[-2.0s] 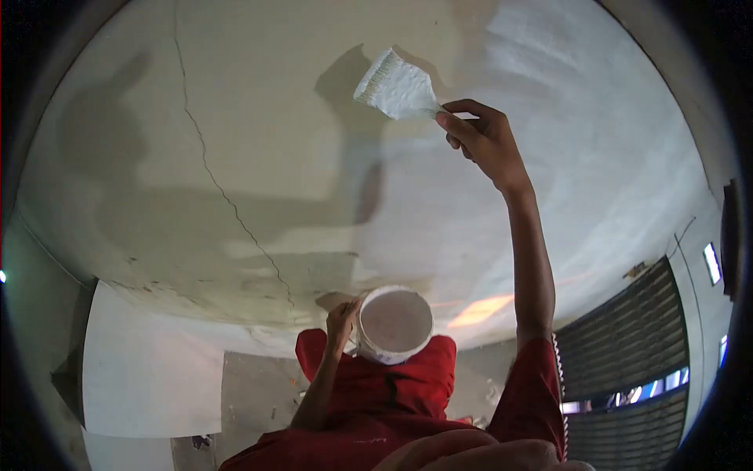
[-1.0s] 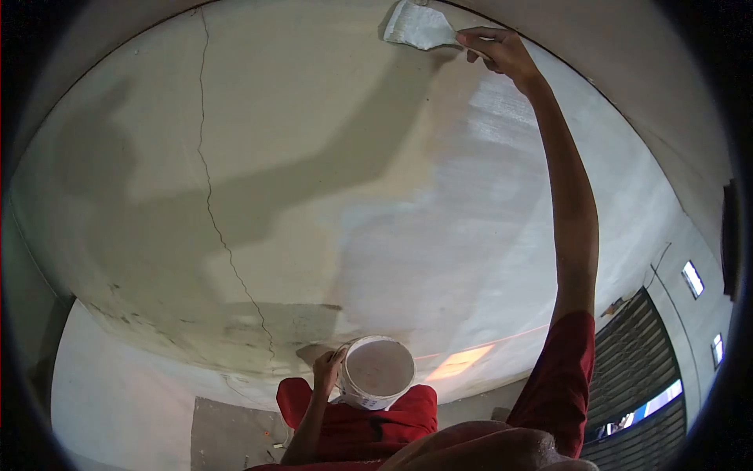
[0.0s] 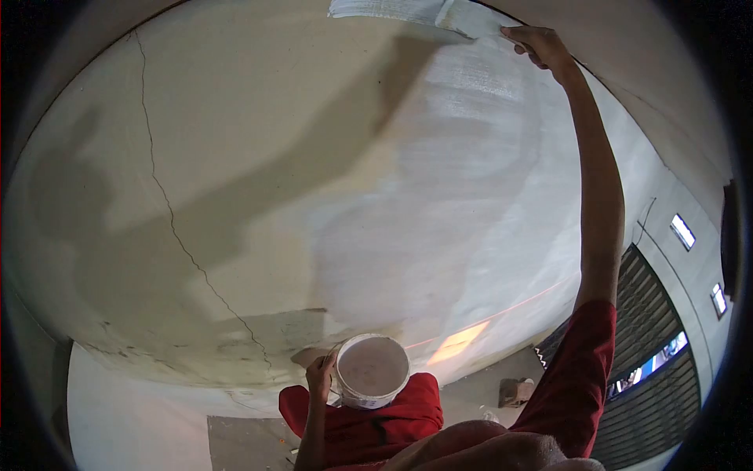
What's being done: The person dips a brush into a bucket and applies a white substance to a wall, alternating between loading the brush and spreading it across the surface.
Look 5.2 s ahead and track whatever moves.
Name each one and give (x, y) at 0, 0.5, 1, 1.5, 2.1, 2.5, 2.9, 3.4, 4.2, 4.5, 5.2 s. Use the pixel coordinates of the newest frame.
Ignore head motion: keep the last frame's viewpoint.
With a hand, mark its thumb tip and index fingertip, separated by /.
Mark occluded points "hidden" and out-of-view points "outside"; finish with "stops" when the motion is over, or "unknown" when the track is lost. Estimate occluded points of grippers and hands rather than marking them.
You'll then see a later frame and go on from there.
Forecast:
wide white paintbrush: (473, 21) (472, 29) (381, 8) outside (502, 29) (449, 21) (387, 3) (504, 29) (485, 24) (528, 42) (409, 25)
right hand: (505, 30)/(518, 46) (518, 55)/(513, 51) (424, 25)/(424, 6) (433, 10)/outside (529, 45)/(531, 36) (489, 41)/(488, 24) (425, 5)/outside (533, 47)/(530, 32) (517, 40)/(516, 26) (551, 60)/(549, 46) (450, 42)/(443, 23)

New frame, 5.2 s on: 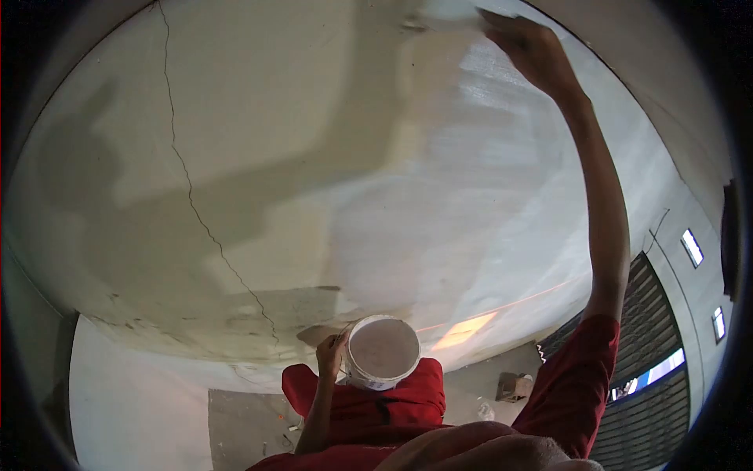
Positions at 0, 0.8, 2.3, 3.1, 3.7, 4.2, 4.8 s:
wide white paintbrush: (451, 12) (447, 21) (342, 22) (314, 59) (511, 88) (461, 218) (396, 338)
right hand: (491, 32)/(485, 13) (464, 11)/(469, 16) (381, 17)/(379, 10) (341, 60)/(341, 59) (543, 95)/(541, 87) (348, 70)/(346, 65) (415, 333)/(414, 328)

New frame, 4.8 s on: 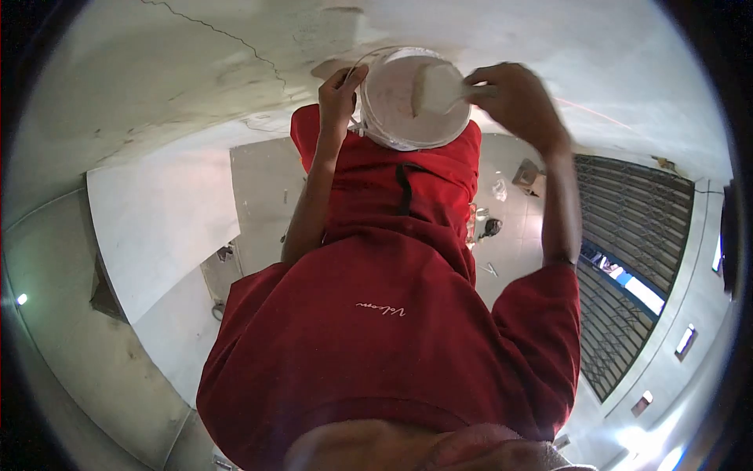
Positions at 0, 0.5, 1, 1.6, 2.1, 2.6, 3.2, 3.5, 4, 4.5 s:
wide white paintbrush: (442, 89) (423, 120) (412, 93) (437, 98) (440, 95) (440, 89) (476, 17) hidden hidden hidden
right hand: (475, 90)/(475, 81) (424, 115)/(421, 105) (429, 98)/(433, 89) (472, 126)/(468, 112) (471, 137)/(469, 117) (472, 131)/(472, 113) (535, 71)/(517, 60) unknown

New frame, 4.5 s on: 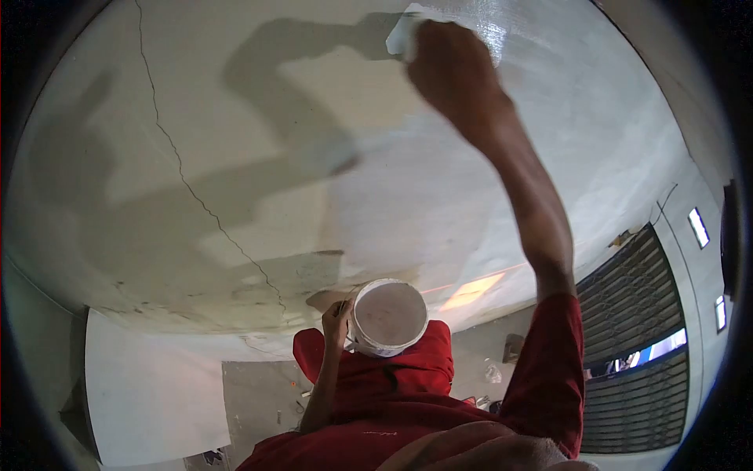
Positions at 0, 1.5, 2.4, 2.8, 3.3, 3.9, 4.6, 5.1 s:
wide white paintbrush: (409, 40) (345, 81) (558, 115) (387, 82) (470, 126) (424, 127) (486, 129) (404, 113)
right hand: (424, 53)/(430, 49) (350, 130)/(354, 128) (561, 131)/(563, 132) (388, 128)/(390, 128) (491, 147)/(490, 145) (426, 158)/(427, 161) (503, 149)/(505, 152) (404, 155)/(404, 152)

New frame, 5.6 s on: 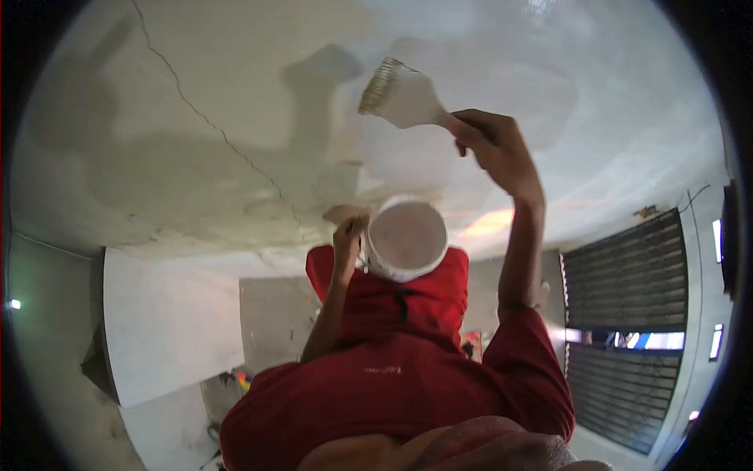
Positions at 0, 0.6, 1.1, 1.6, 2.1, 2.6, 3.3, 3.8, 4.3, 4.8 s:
wide white paintbrush: (407, 98) (404, 196) (401, 241) (402, 238) (403, 241) (404, 241) (405, 239) (401, 243) stops
right hand: (453, 127)/(451, 133) (400, 244)/(400, 240) (635, 251)/(673, 221) (661, 254)/(692, 239) (684, 236)/(710, 216) (678, 215)/(699, 193) (679, 228)/(701, 209) (676, 225)/(698, 207) (681, 230)/(703, 211) (458, 237)/(456, 220)

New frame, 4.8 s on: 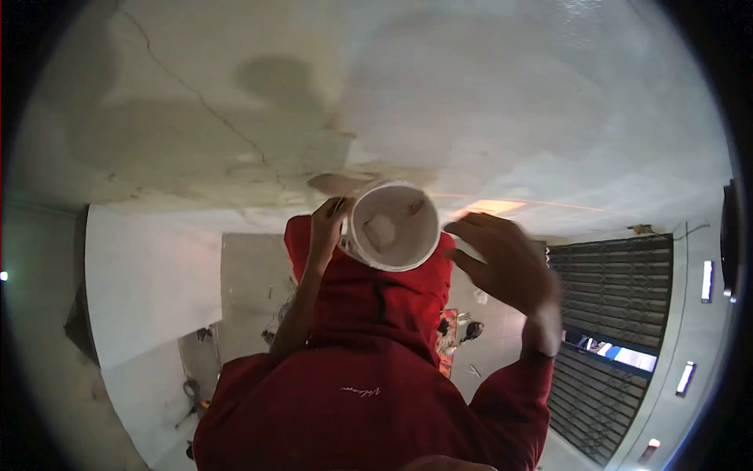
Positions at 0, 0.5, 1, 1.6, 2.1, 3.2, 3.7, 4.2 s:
wide white paintbrush: (385, 227) (379, 231) (410, 217) hidden hidden hidden hidden hidden
right hand: (453, 254)/(454, 231) (392, 228)/(393, 227) (439, 231)/(441, 226) unknown

